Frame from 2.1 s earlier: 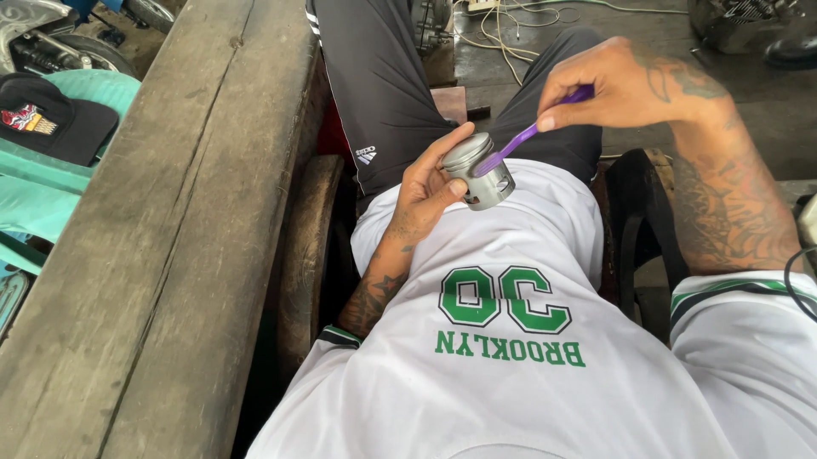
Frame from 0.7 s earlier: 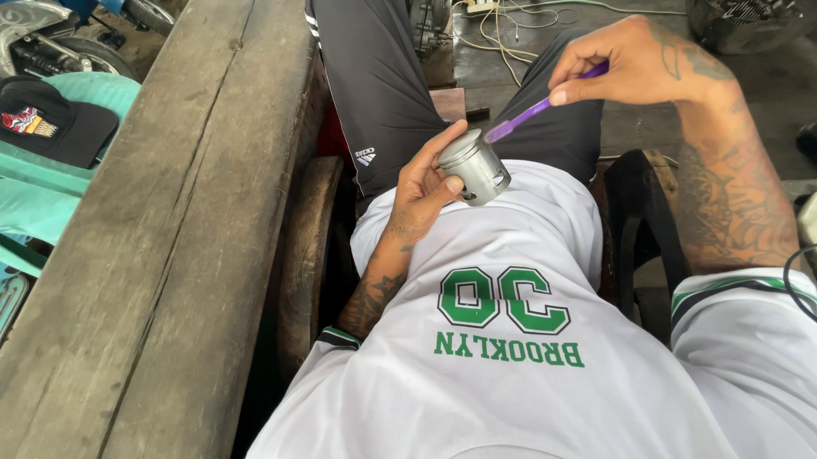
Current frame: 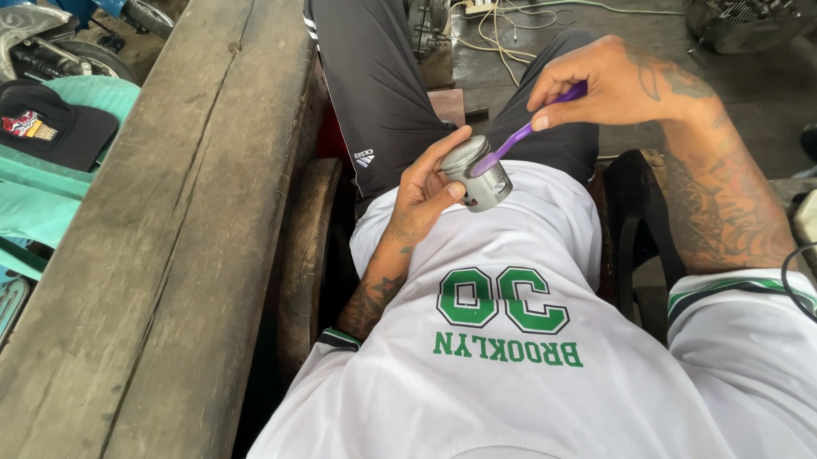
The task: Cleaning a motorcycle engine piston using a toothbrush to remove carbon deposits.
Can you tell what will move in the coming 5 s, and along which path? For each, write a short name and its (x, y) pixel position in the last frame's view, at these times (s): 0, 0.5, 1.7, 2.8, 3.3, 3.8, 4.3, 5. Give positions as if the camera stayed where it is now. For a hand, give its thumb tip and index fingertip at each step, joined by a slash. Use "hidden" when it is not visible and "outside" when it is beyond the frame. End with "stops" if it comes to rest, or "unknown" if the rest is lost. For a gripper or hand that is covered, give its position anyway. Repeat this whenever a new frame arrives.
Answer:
purple toothbrush: (525, 131) (538, 117) (526, 140) (537, 110) (529, 123) (522, 133) (523, 135) (509, 134)
right hand: (537, 127)/(534, 112) (549, 115)/(544, 98) (537, 138)/(527, 117) (549, 108)/(544, 91) (542, 119)/(535, 105) (533, 129)/(526, 114) (535, 129)/(531, 112) (513, 131)/(528, 137)

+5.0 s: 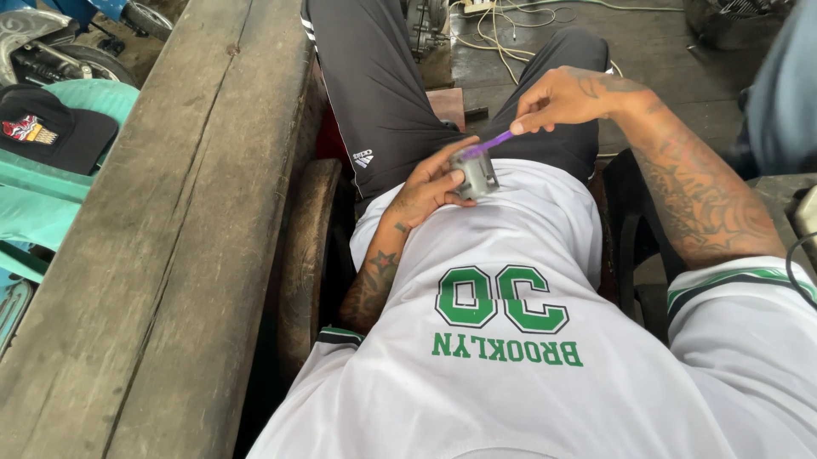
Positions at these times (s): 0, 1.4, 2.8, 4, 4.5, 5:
purple toothbrush: (508, 134) (501, 137) (505, 134) (508, 120) (493, 107) (482, 117)
left hand: (464, 174)/(475, 140) (462, 176)/(473, 141) (461, 177)/(472, 141) (449, 159)/(471, 142) stops
right hand: (512, 131)/(527, 137) (505, 133)/(511, 137) (511, 130)/(515, 137) (515, 111)/(504, 105) (501, 100)/(495, 89) (495, 96)/(489, 89)

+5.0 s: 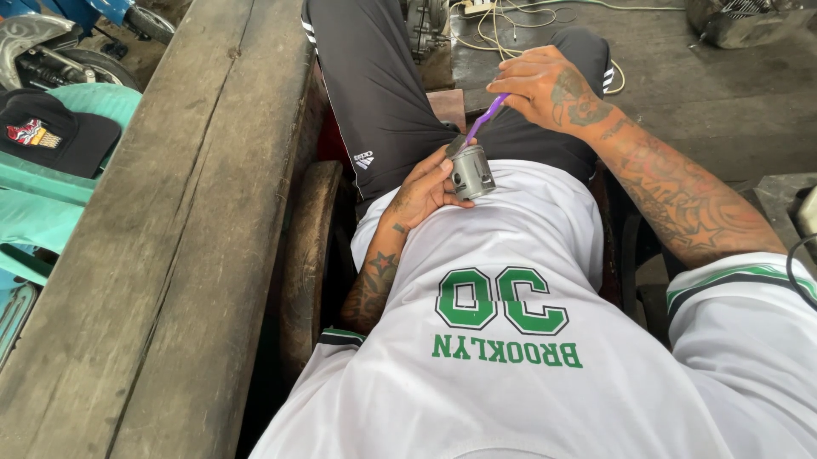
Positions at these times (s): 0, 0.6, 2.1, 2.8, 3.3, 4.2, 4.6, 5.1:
purple toothbrush: (484, 119) (518, 121) (483, 127) (520, 106) (490, 124) (500, 84) (490, 129) (502, 107)
left hand: (451, 162)/(471, 143) (449, 166)/(475, 143) (453, 190)/(469, 154) stops
right hand: (497, 98)/(491, 91) (514, 83)/(500, 87) (500, 113)/(490, 104) (526, 101)/(491, 115) (516, 108)/(505, 112) (499, 93)/(488, 104) (505, 121)/(498, 124) (509, 104)/(490, 113)

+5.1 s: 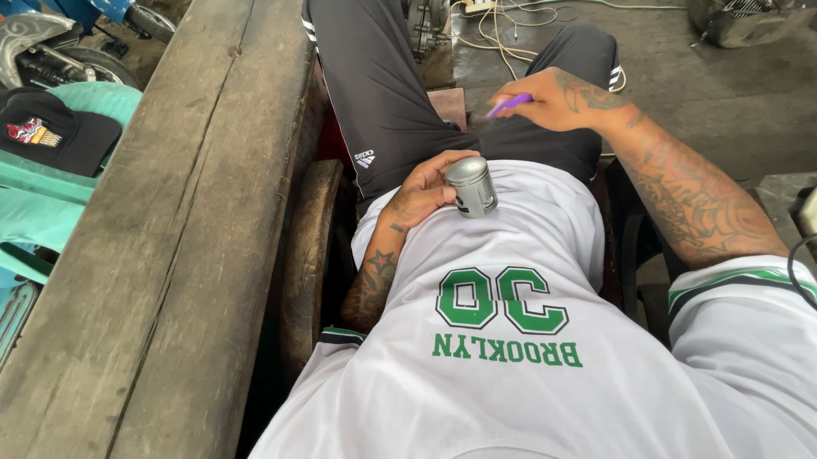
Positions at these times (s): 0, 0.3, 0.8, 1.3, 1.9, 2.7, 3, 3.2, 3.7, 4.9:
silver metal piston: (471, 186) (471, 187) (472, 188) (472, 187) (467, 182) (454, 173) stops
purple toothbrush: (503, 106) (485, 121) (486, 117) (492, 107) (491, 126) (488, 117) (487, 131) (490, 103) (491, 103) (477, 105)
left hand: (455, 193)/(474, 156) (454, 195)/(475, 157) (455, 195)/(474, 159) (454, 194)/(474, 158) (449, 187)/(469, 150) (433, 174)/(453, 140) stops
right hand: (510, 103)/(491, 112) (505, 108)/(496, 114) (506, 115)/(492, 112) (507, 104)/(529, 115) (513, 124)/(510, 125) (513, 117)/(513, 118) (516, 133)/(510, 131) (515, 107)/(510, 105) (513, 115)/(506, 104) (496, 107)/(485, 97)

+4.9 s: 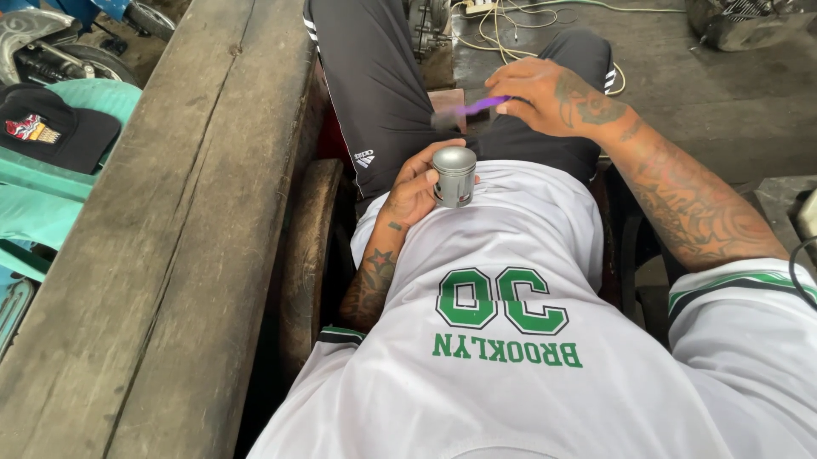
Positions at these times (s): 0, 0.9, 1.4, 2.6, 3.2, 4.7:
purple toothbrush: (480, 106) (488, 140) (491, 144) (491, 147) (491, 147) (485, 132)
left hand: (435, 175)/(460, 142) (433, 155)/(460, 137) (438, 153)/(464, 137) stops
right hand: (499, 108)/(488, 98) (508, 155)/(502, 148) (506, 162)/(503, 153) (503, 165)/(507, 151) (502, 164)/(506, 150) (497, 141)/(499, 138)

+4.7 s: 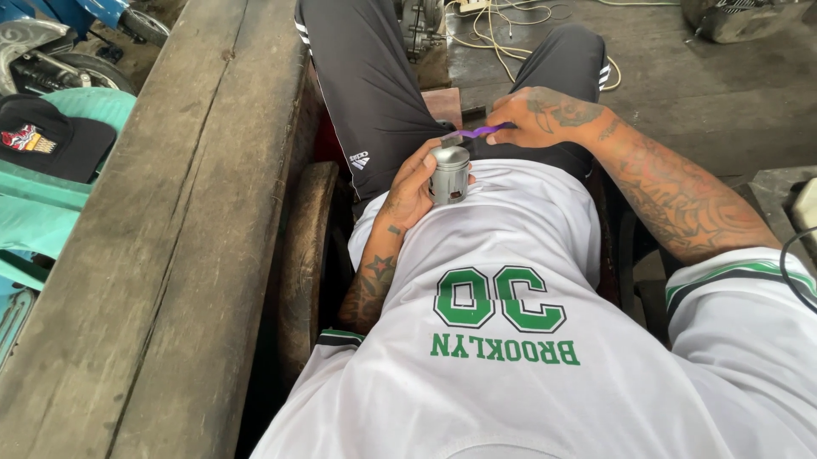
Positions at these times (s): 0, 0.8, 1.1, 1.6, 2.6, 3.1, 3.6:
silver metal piston: (449, 176) (451, 186) (460, 191) (463, 198) (462, 195) (449, 194) (453, 197)
purple toothbrush: (480, 131) (489, 147) (501, 156) (505, 159) (487, 149) (480, 162) (488, 167)
left hand: (436, 157)/(456, 140) (438, 190)/(463, 141) (462, 214)/(472, 150) (467, 215)/(476, 162) (463, 211)/(476, 151) (446, 210)/(468, 138) (456, 218)/(474, 144)
right hand: (492, 140)/(495, 137) (502, 153)/(489, 145) (521, 166)/(515, 160) (516, 171)/(521, 170) (512, 118)/(507, 118) (496, 171)/(499, 135) (499, 156)/(506, 150)

